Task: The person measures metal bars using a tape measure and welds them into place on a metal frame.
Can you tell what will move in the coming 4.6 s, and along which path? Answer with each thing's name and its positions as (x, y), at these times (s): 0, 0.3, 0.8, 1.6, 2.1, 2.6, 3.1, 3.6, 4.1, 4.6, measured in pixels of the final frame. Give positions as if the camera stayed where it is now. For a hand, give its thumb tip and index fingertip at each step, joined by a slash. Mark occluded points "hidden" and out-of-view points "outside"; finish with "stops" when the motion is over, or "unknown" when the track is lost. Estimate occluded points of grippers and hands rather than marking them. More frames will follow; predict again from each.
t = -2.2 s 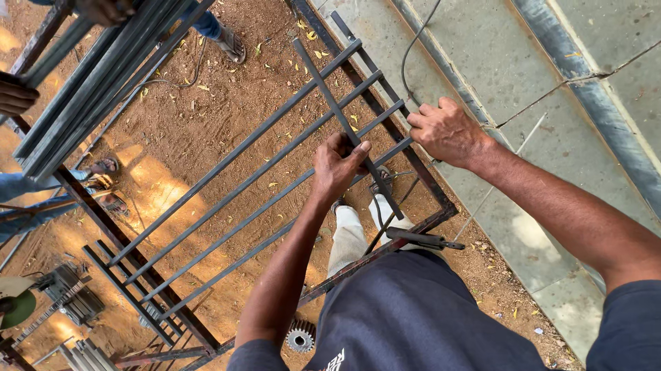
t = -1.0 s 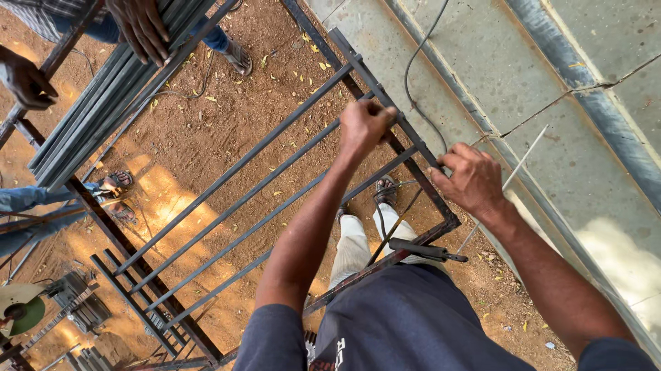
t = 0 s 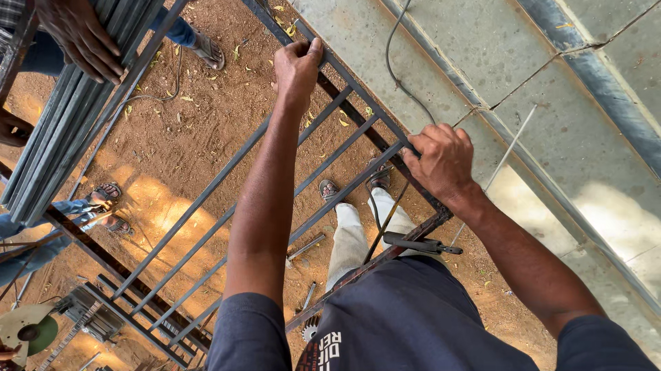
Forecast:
short square steel crossbar: (366, 96) (368, 97) (368, 99) (368, 99) (368, 99) (384, 119) (384, 124) (378, 126) (356, 125) (354, 128)
white and green tape measure: hidden hidden (489, 169) (443, 224) (540, 236) (496, 239) (488, 242) stops
left hand: (319, 42)/(320, 50) (324, 42)/(324, 52) (334, 127)/(334, 128) (382, 185)/(386, 193) (354, 144)/(352, 145) (405, 129)/(396, 134) (401, 135)/(397, 138) (390, 133)/(391, 136) (371, 139)/(376, 142) (372, 144)/(375, 146)
right hand: (405, 153)/(411, 142) (408, 154)/(417, 145) (472, 160)/(463, 145) (440, 232)/(439, 207) (521, 233)/(533, 224) (480, 236)/(490, 224) (473, 240)/(483, 229) (471, 240)/(480, 228) stops

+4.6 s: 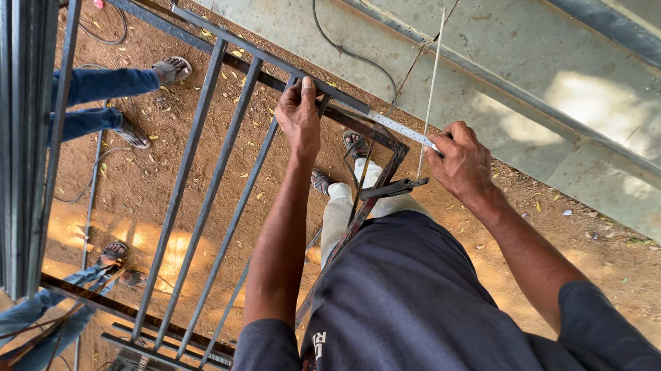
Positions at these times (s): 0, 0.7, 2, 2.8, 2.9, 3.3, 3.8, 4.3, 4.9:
short square steel crossbar: (275, 62) (276, 70) (271, 96) (266, 94) (270, 93) (273, 84) (273, 72) (291, 61) (291, 62)
white and green tape measure: (441, 150) (438, 153) (432, 161) (457, 143) (456, 145) (456, 148) (453, 150) (444, 152) (443, 153)
left hand: (307, 82)/(313, 84) (306, 89)/(311, 91) (298, 110)/(303, 112) (305, 120)/(317, 108) (312, 118)/(322, 107) (319, 111)/(324, 100) (320, 98)/(324, 91) (335, 90)/(338, 88) (335, 92)/(338, 88)
right hand: (427, 153)/(432, 139) (425, 156)/(430, 142) (420, 164)/(423, 153) (442, 146)/(447, 133) (442, 146)/(447, 134) (441, 150)/(446, 137) (440, 156)/(444, 142) (430, 155)/(434, 143) (429, 156)/(433, 143)

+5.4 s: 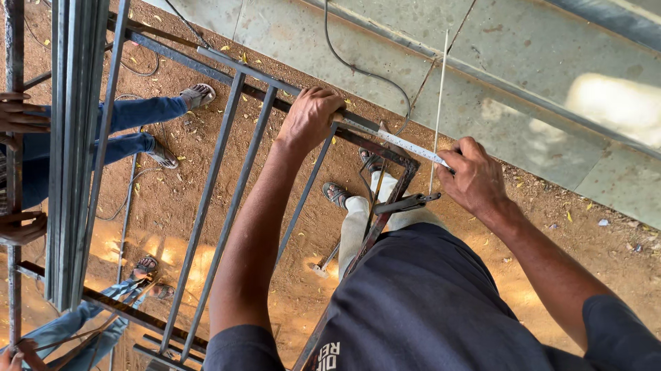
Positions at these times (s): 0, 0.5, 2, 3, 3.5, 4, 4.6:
white and green tape measure: (450, 164) (450, 164) (451, 163) (462, 177) (360, 197) (347, 197) (331, 210)
left hand: (337, 113)/(340, 110) (339, 113)/(340, 112) (337, 120)/(335, 120) (325, 118)/(321, 102) (322, 226)/(335, 218) outside/(264, 368) (265, 366)/(271, 362)
right hand: (438, 172)/(441, 157) (439, 171)/(442, 157) (438, 170)/(441, 157) (448, 185)/(444, 170) (360, 207)/(350, 199) (369, 185)/(360, 180) (340, 218)/(335, 213)

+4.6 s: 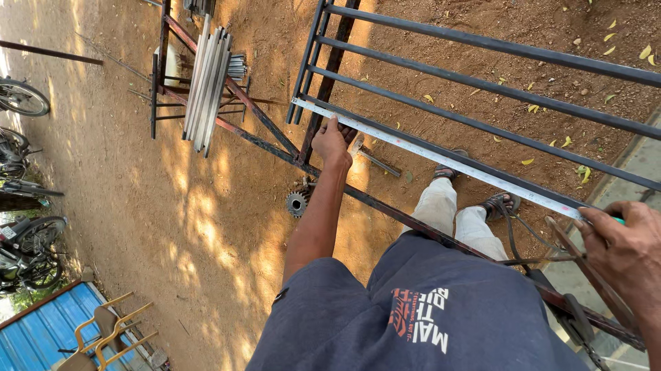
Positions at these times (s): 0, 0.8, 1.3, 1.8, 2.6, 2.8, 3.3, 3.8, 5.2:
white and green tape measure: (611, 221) outside outside outside outside outside outside outside hidden
black welding electrode holder with rod: (568, 314) (568, 314) (568, 314) (568, 314) (568, 314) (568, 314) (631, 337) outside outside
left hand: (333, 117)/(337, 121) (352, 135)/(337, 132) (369, 142)/(348, 141) (370, 147)/(356, 147) (372, 131)/(373, 136) (374, 117)/(383, 123) (504, 157)/(506, 175) outside outside
right hand: (581, 220)/(584, 211) outside outside outside outside outside outside outside outside

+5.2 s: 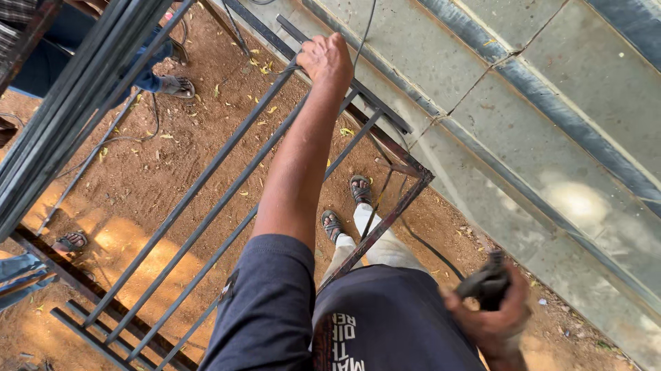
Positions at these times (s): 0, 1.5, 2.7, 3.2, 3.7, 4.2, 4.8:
black welding electrode holder with rod: (485, 283) (466, 271) (454, 278) (450, 282) (448, 286) (466, 298) (471, 219)
left hand: (338, 57)/(334, 48) (343, 52)/(333, 35) (344, 49)/(336, 47) (340, 50)/(332, 50) (343, 43)/(336, 48) (343, 56)/(339, 43) (349, 69)/(342, 44)
right hand: (446, 290)/(503, 260) (428, 281)/(479, 239) (419, 284)/(464, 248) (415, 289)/(462, 254) (414, 292)/(461, 257) (432, 305)/(475, 273) (449, 204)/(475, 207)

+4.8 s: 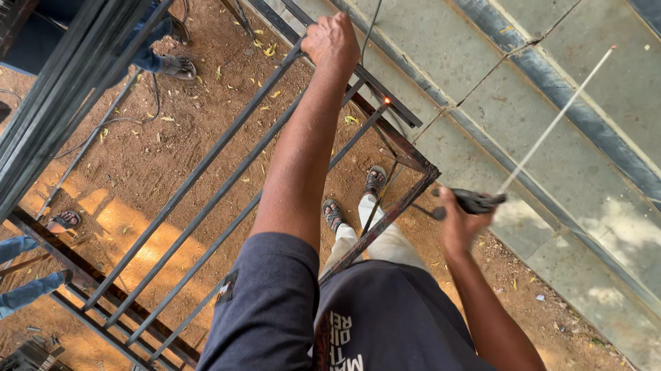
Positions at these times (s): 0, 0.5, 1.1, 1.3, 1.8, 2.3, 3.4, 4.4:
short square steel crossbar: (353, 65) (353, 60) (351, 64) (346, 77) (346, 77) (346, 77) (330, 134) (326, 125)
white and green tape measure: hidden hidden hidden hidden (299, 238) (278, 265) (254, 262) (263, 230)
black welding electrode holder with rod: (470, 202) (443, 181) (438, 189) (440, 194) (437, 191) (430, 203) (402, 260) (402, 260)
left hand: (345, 50)/(336, 24) (345, 52)/(333, 24) (356, 65)/(336, 40) (349, 92)/(334, 73) (314, 229)/(296, 216) (291, 252)/(287, 254) (266, 243)/(250, 238) (297, 228)/(273, 226)
right hand: (448, 188)/(473, 190) (422, 173)/(442, 174) (427, 182)/(435, 182) (427, 186)/(438, 187) (432, 185)/(436, 185) (434, 198)/(436, 198) (305, 120)/(316, 105) (285, 91)/(298, 90)

